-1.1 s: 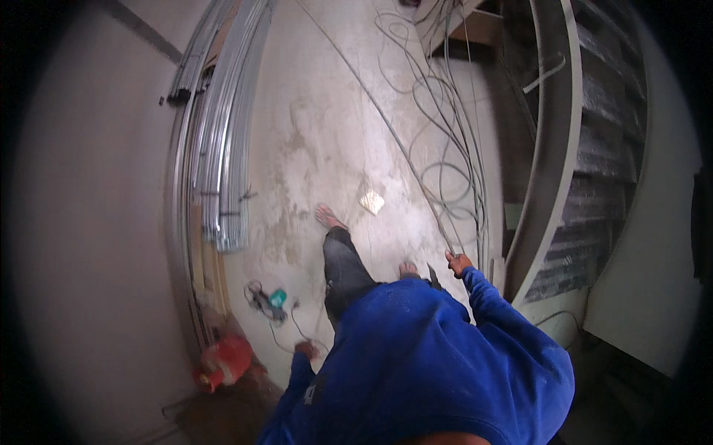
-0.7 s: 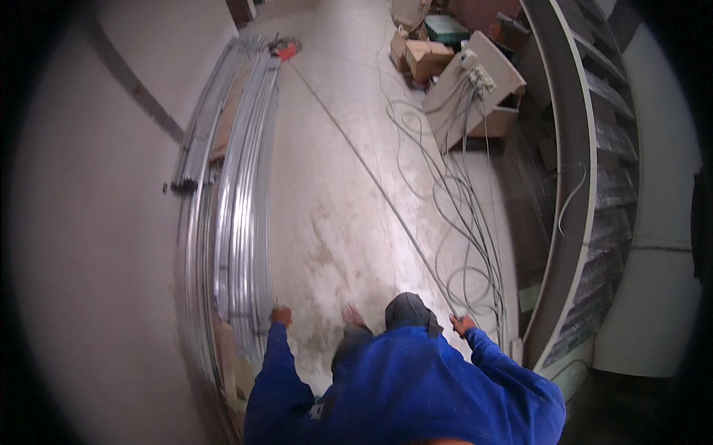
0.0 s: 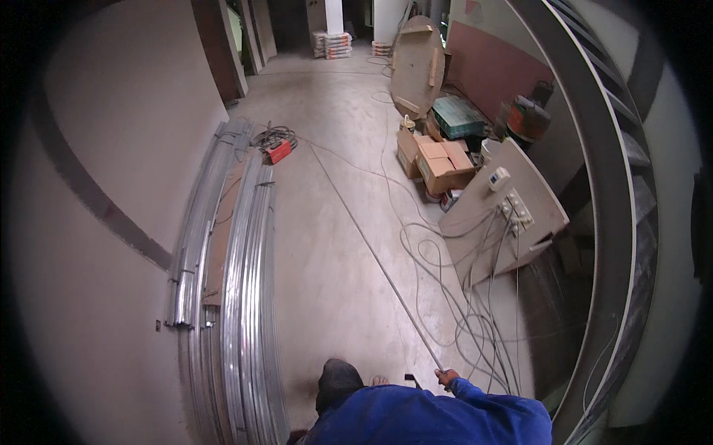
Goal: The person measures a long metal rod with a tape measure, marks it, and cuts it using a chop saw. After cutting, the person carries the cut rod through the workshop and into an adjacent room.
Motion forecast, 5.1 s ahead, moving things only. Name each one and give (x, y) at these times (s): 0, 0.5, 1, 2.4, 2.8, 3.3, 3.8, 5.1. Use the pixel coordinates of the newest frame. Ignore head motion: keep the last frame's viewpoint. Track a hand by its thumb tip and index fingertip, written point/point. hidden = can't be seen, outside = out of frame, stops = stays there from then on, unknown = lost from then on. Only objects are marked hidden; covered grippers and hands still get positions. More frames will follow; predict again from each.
long thin metal rod: (377, 259) (368, 182) (375, 127) (367, 68) (363, 63) (366, 56) (364, 49) (370, 37)
left hand: (306, 413)/(303, 413) (282, 286)/(280, 287) (295, 207)/(293, 210) (310, 109)/(308, 112) (317, 74)/(316, 76) (316, 77)/(314, 78) (325, 63)/(324, 63) (348, 39)/(349, 40)
right hand: (434, 371)/(439, 383) (409, 285)/(415, 300) (397, 197)/(400, 208) (367, 94)/(368, 98) (362, 81)/(363, 84) (365, 69)/(366, 72) (362, 57)/(363, 60) (369, 42)/(369, 44)

